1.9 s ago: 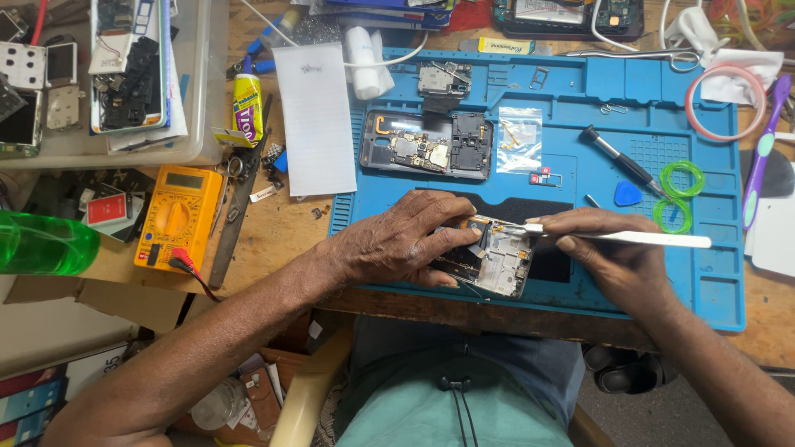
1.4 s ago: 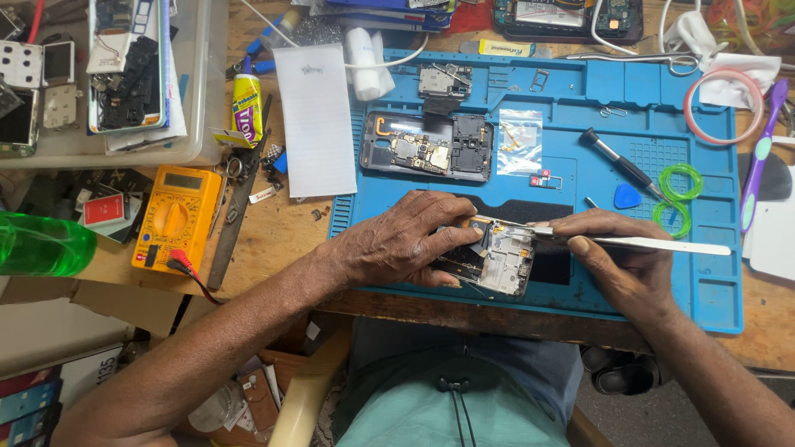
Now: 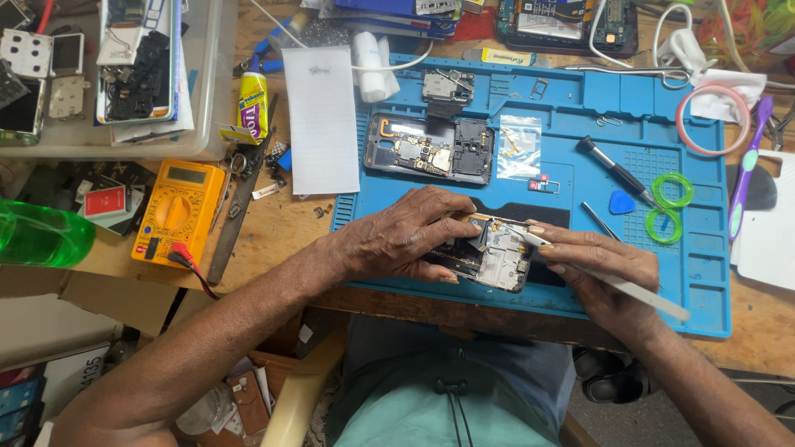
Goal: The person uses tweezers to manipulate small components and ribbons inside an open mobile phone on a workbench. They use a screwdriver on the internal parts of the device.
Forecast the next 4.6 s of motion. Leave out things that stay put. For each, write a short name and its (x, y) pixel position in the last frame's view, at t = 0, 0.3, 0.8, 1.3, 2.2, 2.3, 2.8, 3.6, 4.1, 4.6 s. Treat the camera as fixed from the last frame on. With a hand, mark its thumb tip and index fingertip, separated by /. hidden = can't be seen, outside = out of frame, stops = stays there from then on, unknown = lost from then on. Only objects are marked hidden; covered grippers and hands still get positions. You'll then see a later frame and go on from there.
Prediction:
wide flat silver tweezers: (601, 274) (593, 284) (589, 280) (603, 257) (598, 227) (600, 230) (601, 268) (512, 231) (508, 217) (639, 208)
right hand: (550, 266)/(543, 250) (546, 269)/(537, 255) (545, 266)/(536, 254) (553, 255)/(547, 243) (567, 232)/(555, 219) (571, 229)/(559, 215) (550, 257)/(543, 246) (522, 239)/(512, 220) (518, 231)/(513, 217) (638, 173)/(596, 192)

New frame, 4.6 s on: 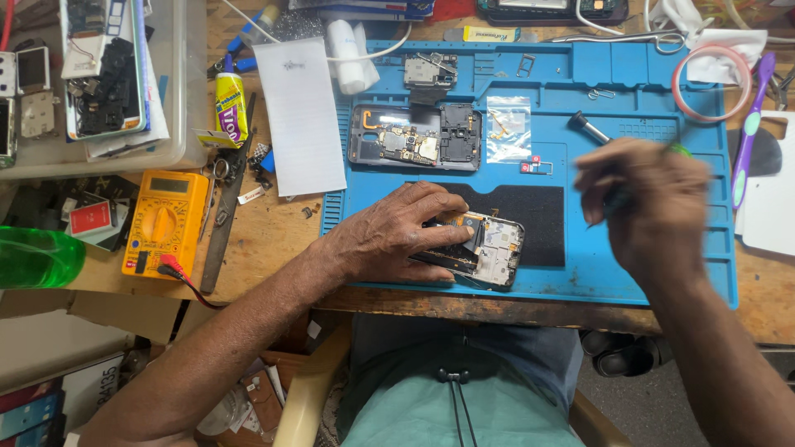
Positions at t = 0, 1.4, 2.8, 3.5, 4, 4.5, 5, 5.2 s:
wide flat silver tweezers: (636, 184) (590, 200) (592, 268) (584, 259) (589, 235) (588, 238) (587, 216) (585, 209)
right hand: (633, 147)/(591, 170) (541, 216)/(536, 214) (543, 264)/(527, 243) (544, 261)/(526, 239) (545, 246)/(529, 234) (544, 247)/(525, 231) (538, 234)/(524, 216) (540, 224)/(526, 212)

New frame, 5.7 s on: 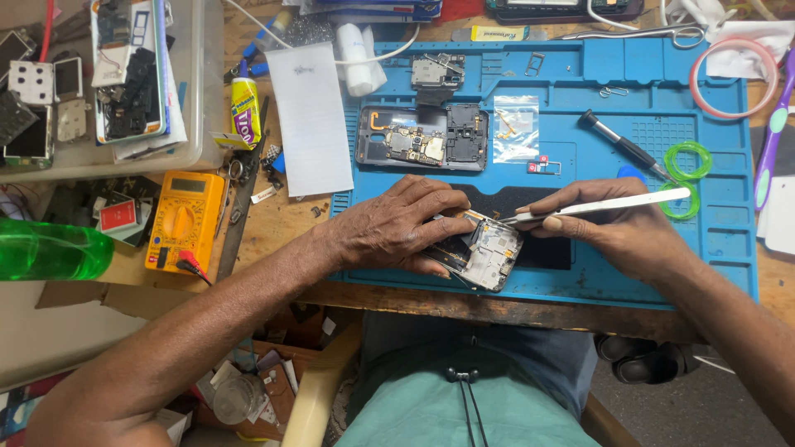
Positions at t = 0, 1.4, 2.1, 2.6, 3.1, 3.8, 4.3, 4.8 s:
wide flat silver tweezers: (595, 206) (603, 242) (602, 245) (597, 232) (611, 258) (591, 256) (583, 284) (571, 293)
right hand: (548, 227)/(536, 212) (548, 245)/(535, 225) (548, 245)/(535, 226) (553, 234)/(539, 218) (551, 248)/(542, 232) (535, 253)/(524, 231) (535, 265)/(513, 245) (532, 263)/(507, 238)

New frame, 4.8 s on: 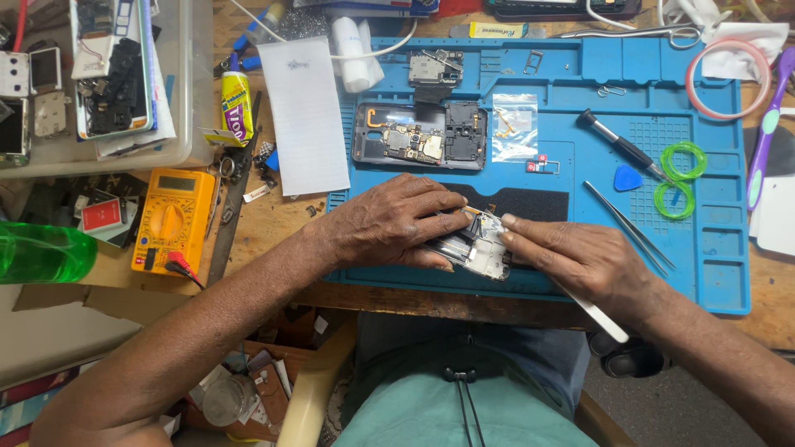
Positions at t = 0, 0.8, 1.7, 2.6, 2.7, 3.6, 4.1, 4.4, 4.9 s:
wide flat silver tweezers: (571, 291) (621, 197) (587, 190) (527, 159) (518, 163) (505, 139) (516, 170) (506, 178) (472, 131)
left hand: (447, 272)/(466, 219) (456, 262)/(471, 231) (444, 275)/(459, 231) stops
right hand: (531, 260)/(507, 236) (562, 222)/(549, 211) (527, 220)/(524, 207) (492, 206)/(497, 199) (488, 210)/(493, 204) (482, 190)/(503, 190) (502, 211)/(497, 204) (481, 213)/(478, 203) (464, 176)/(484, 187)

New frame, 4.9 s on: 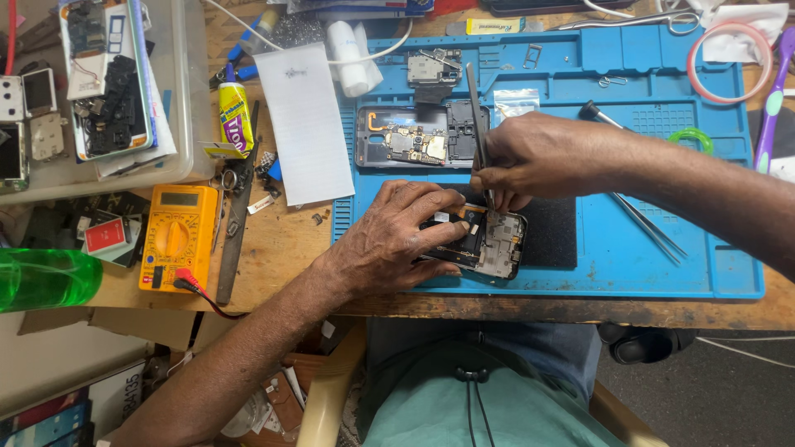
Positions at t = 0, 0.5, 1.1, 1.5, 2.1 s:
wide flat silver tweezers: (479, 134) (633, 180) (630, 192) stops
slim dark metal tweezers: (646, 223) (646, 223) (651, 193) (575, 181) (545, 191)
right hand: (469, 177)/(489, 186) (635, 206)/(650, 193) (651, 210)/(643, 192) (543, 203)/(541, 185) (525, 206)/(520, 195)

